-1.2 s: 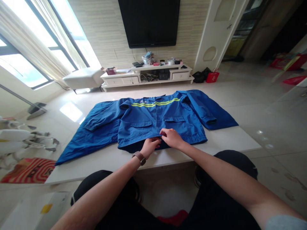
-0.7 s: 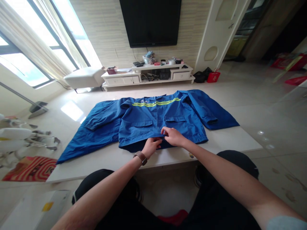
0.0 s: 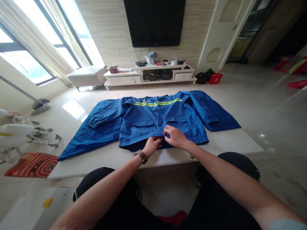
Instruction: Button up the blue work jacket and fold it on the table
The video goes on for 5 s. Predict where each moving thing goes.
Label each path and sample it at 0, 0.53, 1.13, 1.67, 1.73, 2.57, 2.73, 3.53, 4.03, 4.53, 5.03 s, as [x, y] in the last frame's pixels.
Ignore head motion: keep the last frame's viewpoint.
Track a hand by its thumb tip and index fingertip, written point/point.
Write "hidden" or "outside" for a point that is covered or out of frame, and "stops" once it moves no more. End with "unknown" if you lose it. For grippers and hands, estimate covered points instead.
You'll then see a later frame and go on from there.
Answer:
blue work jacket with yellow stripes: [159, 118] [159, 117] [159, 119] [158, 120] [159, 120] [160, 128] [160, 128] [161, 134] stops
left hand: [163, 139]/[163, 141] [164, 137]/[163, 139] [166, 147]/[165, 150] [135, 148]/[141, 148] [134, 147]/[139, 148] [132, 174]/[133, 172] [143, 173]/[141, 167] [154, 185]/[155, 184] [156, 153]/[157, 156] [166, 163]/[168, 163] [172, 158]/[168, 160]
right hand: [166, 137]/[165, 137] [167, 134]/[164, 134] [167, 139]/[163, 137] [184, 143]/[179, 140] [185, 142]/[180, 140] [193, 161]/[189, 161] [193, 163]/[189, 163] [187, 179]/[185, 179] [166, 154]/[162, 154] [171, 147]/[172, 150] [172, 147]/[172, 149]

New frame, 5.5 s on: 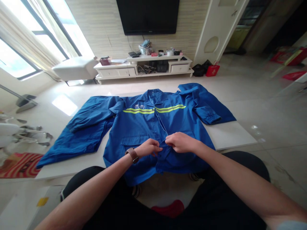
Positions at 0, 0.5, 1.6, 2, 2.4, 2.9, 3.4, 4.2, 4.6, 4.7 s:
left hand: [165, 150]/[158, 151] [156, 150]/[158, 148] [158, 152]/[158, 154] [160, 152]/[157, 153] [159, 153]/[157, 154] [157, 153]/[157, 153] [158, 151]/[157, 154] [160, 152]/[156, 154] [157, 153]/[156, 154] [157, 153]/[156, 155]
right hand: [173, 146]/[172, 148] [166, 148]/[167, 149] [162, 152]/[162, 152] stops

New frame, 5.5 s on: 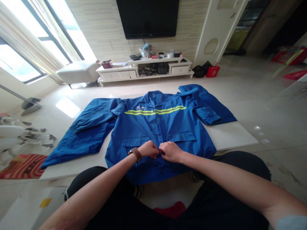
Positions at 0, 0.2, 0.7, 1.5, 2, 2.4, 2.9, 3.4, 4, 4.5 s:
left hand: [158, 153]/[157, 156] [157, 154]/[156, 157] [157, 155]/[156, 157] [158, 155]/[156, 157] [159, 154]/[156, 157] [157, 155]/[156, 157] [157, 155]/[156, 157] [158, 155]/[156, 155] [159, 153]/[159, 154] [160, 152]/[158, 150]

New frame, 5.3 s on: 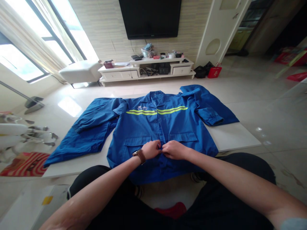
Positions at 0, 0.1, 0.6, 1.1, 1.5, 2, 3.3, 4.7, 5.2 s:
left hand: [161, 151]/[160, 148] [161, 151]/[160, 148] [161, 151]/[160, 148] [161, 151]/[160, 149] [161, 151]/[160, 148] [160, 151]/[160, 149] [159, 151]/[160, 150] [160, 148]/[160, 150] [158, 145]/[159, 141]
right hand: [165, 154]/[166, 155] [165, 154]/[166, 155] [165, 155]/[165, 156] [165, 155]/[162, 156] [165, 154]/[163, 156] [165, 155]/[162, 156] [165, 156]/[164, 158] [170, 155]/[163, 154] [167, 143]/[163, 141]

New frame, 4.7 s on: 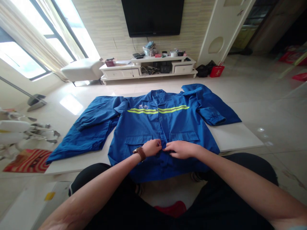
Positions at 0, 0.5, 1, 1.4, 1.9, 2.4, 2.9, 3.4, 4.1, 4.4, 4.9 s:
left hand: [161, 147]/[161, 149] [159, 144]/[160, 140] [156, 140]/[159, 138] [159, 135]/[159, 134] [157, 134]/[159, 133] [158, 135]/[159, 135] [157, 135]/[160, 131] [157, 135]/[160, 132] [159, 133]/[160, 134] stops
right hand: [171, 155]/[163, 153] [168, 142]/[164, 140] [164, 137]/[165, 136] [167, 136]/[163, 136] [164, 134]/[159, 132] [164, 135]/[159, 133] [164, 134]/[160, 133] [163, 136]/[159, 135] stops

